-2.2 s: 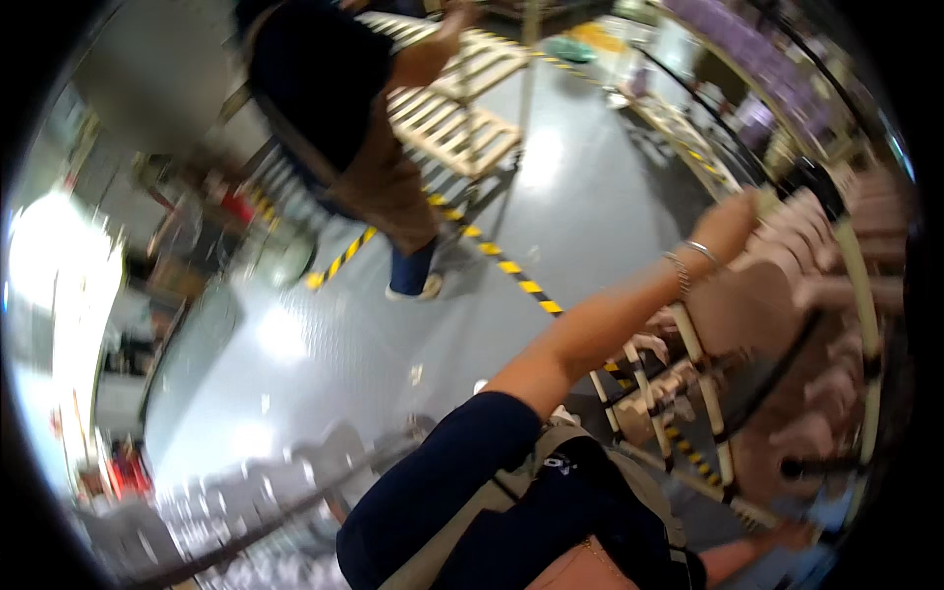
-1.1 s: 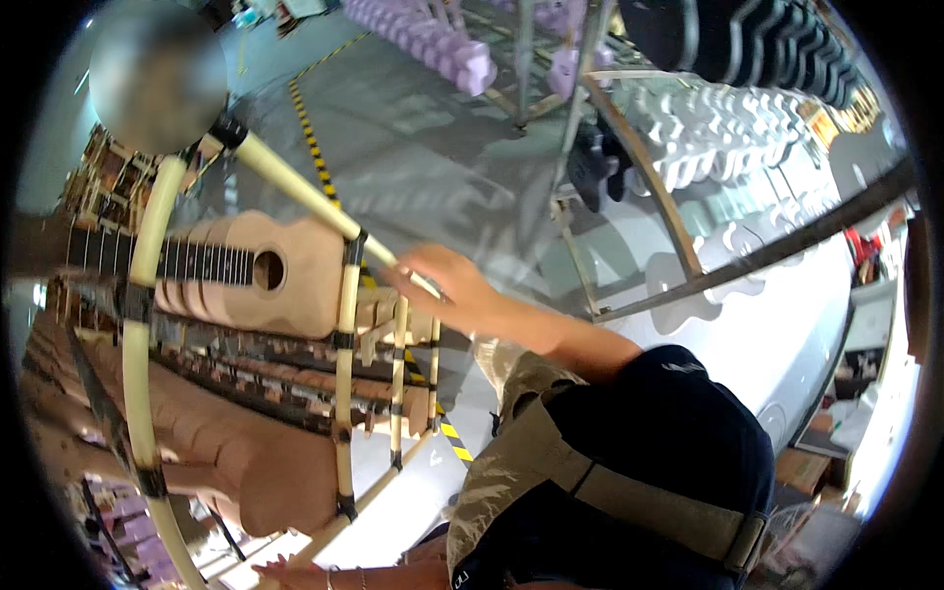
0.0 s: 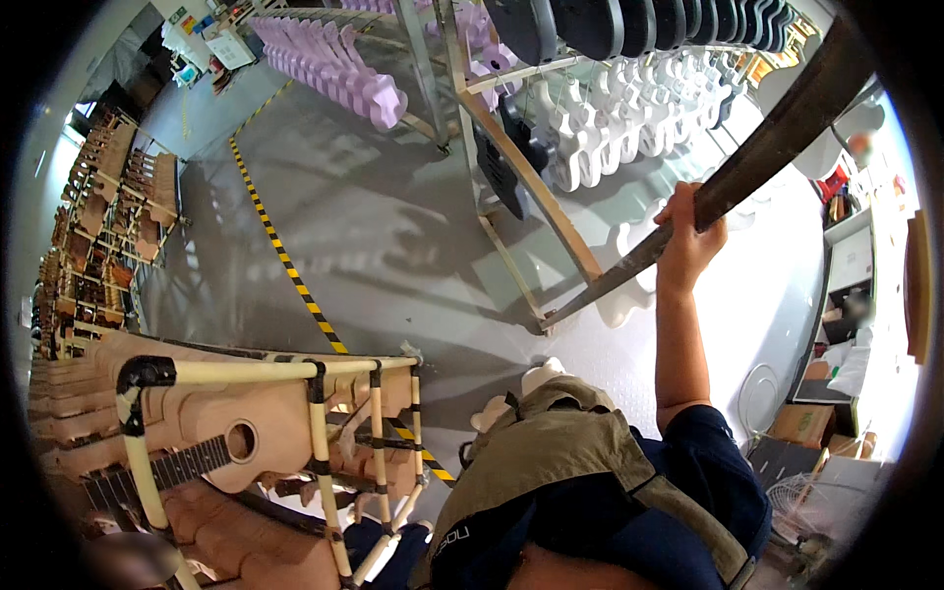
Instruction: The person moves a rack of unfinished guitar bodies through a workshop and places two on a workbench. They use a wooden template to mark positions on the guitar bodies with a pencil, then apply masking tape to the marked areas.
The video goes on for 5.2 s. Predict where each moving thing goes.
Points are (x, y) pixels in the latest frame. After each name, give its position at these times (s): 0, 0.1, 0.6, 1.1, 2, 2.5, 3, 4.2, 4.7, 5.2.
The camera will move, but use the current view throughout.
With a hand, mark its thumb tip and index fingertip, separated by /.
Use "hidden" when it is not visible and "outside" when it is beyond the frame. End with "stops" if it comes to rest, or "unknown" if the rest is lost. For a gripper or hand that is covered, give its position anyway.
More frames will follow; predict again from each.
cream tube cart of unfinished wooden guitars: (236, 487) (239, 491) (250, 491) (260, 503) (263, 502) (229, 487) (230, 527) (192, 497) (183, 515) (190, 489)
metal rack of hanging white and black guitar bodies: (642, 133) (649, 132) (682, 128) (642, 112) (584, 95) (428, 184) hidden hidden hidden hidden
left hand: (285, 538)/(282, 544) (288, 541)/(286, 547) (302, 575)/(306, 578) outside outside outside outside outside outside outside
right hand: (678, 186)/(679, 193) (672, 191)/(674, 200) (613, 156)/(626, 165) (552, 101)/(567, 111) (502, 65)/(522, 74) (291, 278)/(273, 244) (206, 318)/(215, 317) (241, 254)/(249, 224) unknown

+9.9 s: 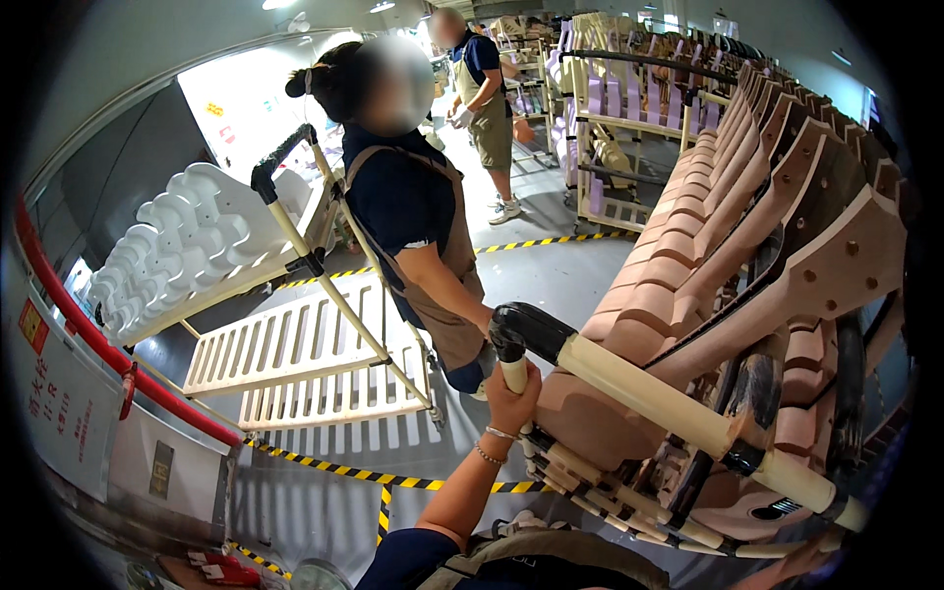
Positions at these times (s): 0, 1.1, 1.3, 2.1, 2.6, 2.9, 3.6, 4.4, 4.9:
cream tube cart of unfinished wooden guitars: (745, 324) (740, 323) (740, 326) (742, 324) (741, 329) (740, 335) (686, 335) (697, 435) (703, 533)
left hand: (536, 367)/(526, 365) (532, 369)/(524, 365) (534, 367)/(524, 366) (531, 374)/(524, 371) (532, 371)/(523, 369) (532, 369)/(525, 367) (502, 319)/(496, 316) (474, 333)/(472, 336) (445, 455)/(441, 457)
right hand: (827, 519)/(836, 512) (826, 527)/(835, 518) (826, 527)/(834, 518) (827, 526)/(835, 516) (827, 528)/(835, 517) (828, 527)/(836, 516) (815, 512)/(821, 504) (796, 540)/(789, 547) unknown

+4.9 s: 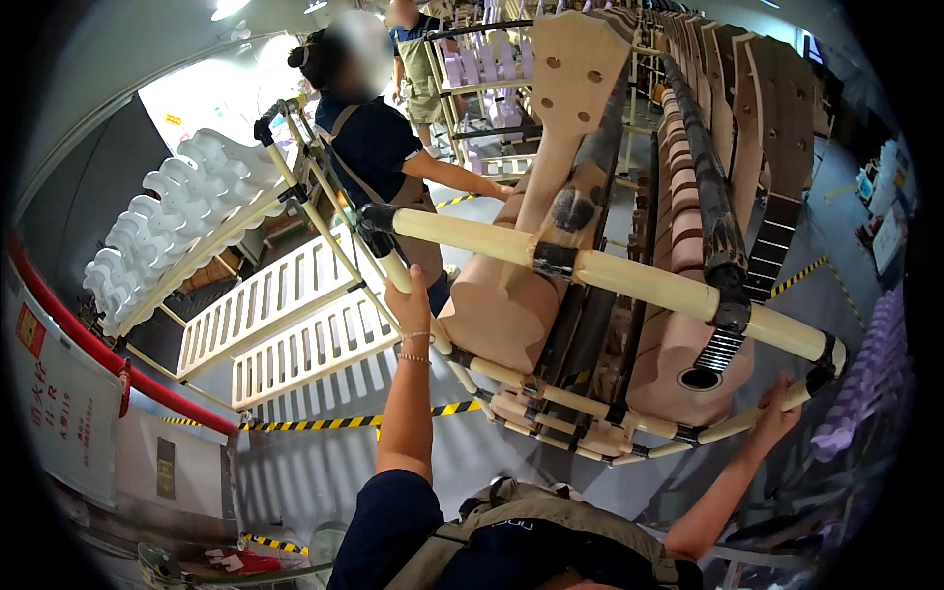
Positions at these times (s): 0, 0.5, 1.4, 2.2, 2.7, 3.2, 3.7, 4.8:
cream tube cart of unfinished wooden guitars: (612, 258) (584, 307) (610, 461) outside outside outside outside hidden
left hand: (413, 265)/(411, 275) (403, 294)/(400, 305) (376, 498)/(369, 495) (289, 583)/(290, 578) outside outside outside outside
right hand: (784, 375)/(779, 388) (786, 411)/(775, 431) (806, 498)/(801, 489) (762, 565)/(755, 571) outside (779, 562)/(770, 565) (793, 560)/(789, 560) unknown

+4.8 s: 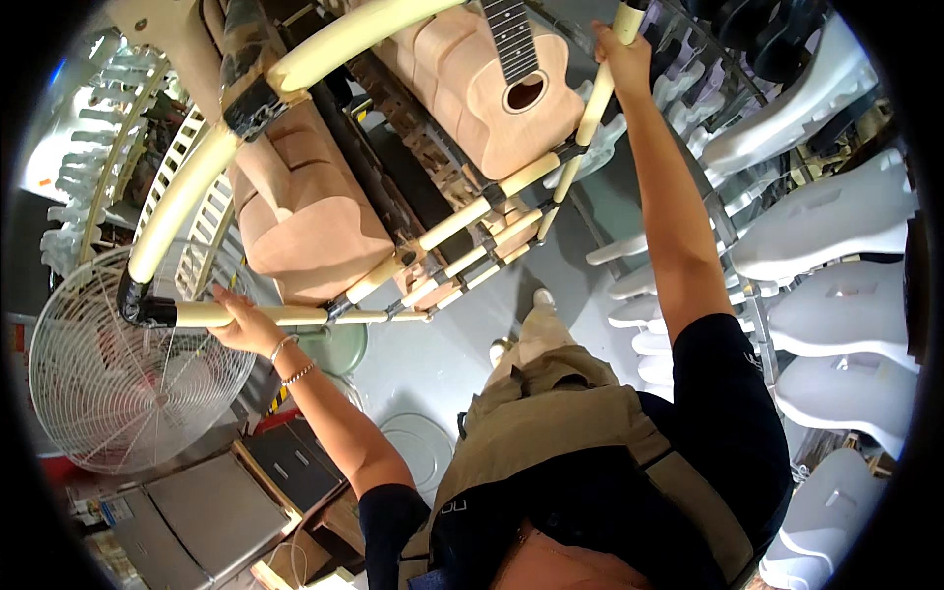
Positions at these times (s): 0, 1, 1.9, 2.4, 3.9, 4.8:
cream tube cart of unfinished wooden guitars: (391, 162) (369, 138) (470, 103) (512, 84) (429, 30) (359, 38)
metal rack of hanging white and black guitar bodies: (782, 221) (782, 221) (782, 221) (782, 221) outside outside
left hand: (216, 287)/(228, 296) (222, 290)/(226, 300) (201, 315)/(220, 329) (199, 288)/(212, 304) (466, 164)/(451, 176) (398, 151)/(386, 167)
right hand: (595, 25)/(596, 37) (586, 24)/(597, 40) (637, 22)/(642, 38) (651, 26)/(650, 26) (750, 76)/(760, 88) (723, 26)/(733, 34)

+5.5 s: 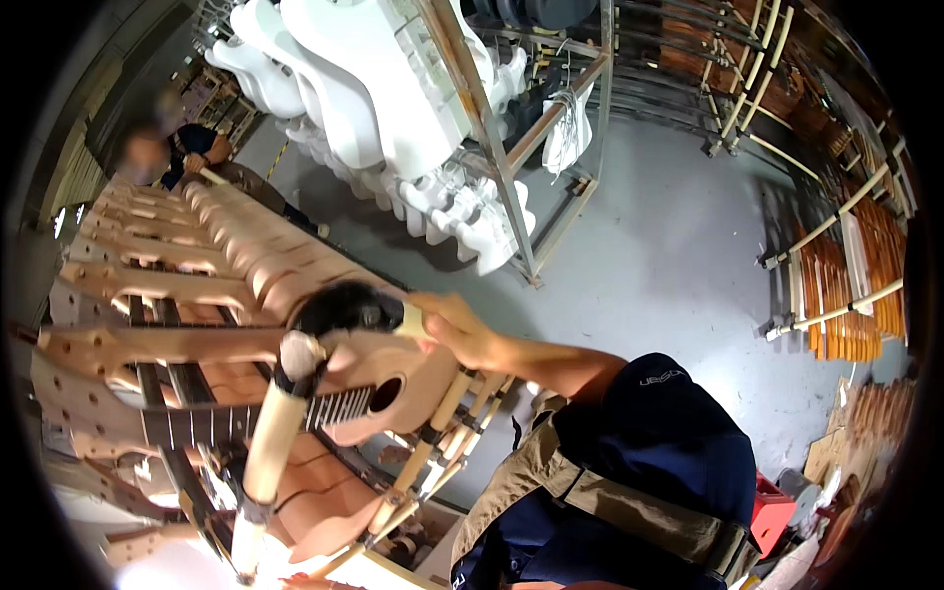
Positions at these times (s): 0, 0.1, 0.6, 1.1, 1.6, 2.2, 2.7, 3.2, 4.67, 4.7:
cream tube cart of unfinished wooden guitars: (265, 383) (270, 375) (322, 460) (317, 509) (251, 450) outside (486, 507) (403, 449) (377, 487) (370, 498)
left hand: (285, 526)/(288, 526) (281, 538)/(285, 538) (278, 581)/(289, 579) outside outside outside (351, 541)/(364, 521) (379, 532)/(378, 513) (453, 567)/(453, 544) (452, 578)/(445, 554)
right hand: (420, 326)/(400, 323) (430, 323)/(420, 294) (423, 244)/(434, 247) (459, 158)/(486, 194) (505, 150)/(583, 93) outside (740, 580)/(744, 564) (821, 492)/(809, 501) (595, 515)/(594, 514) (577, 526)/(577, 525)

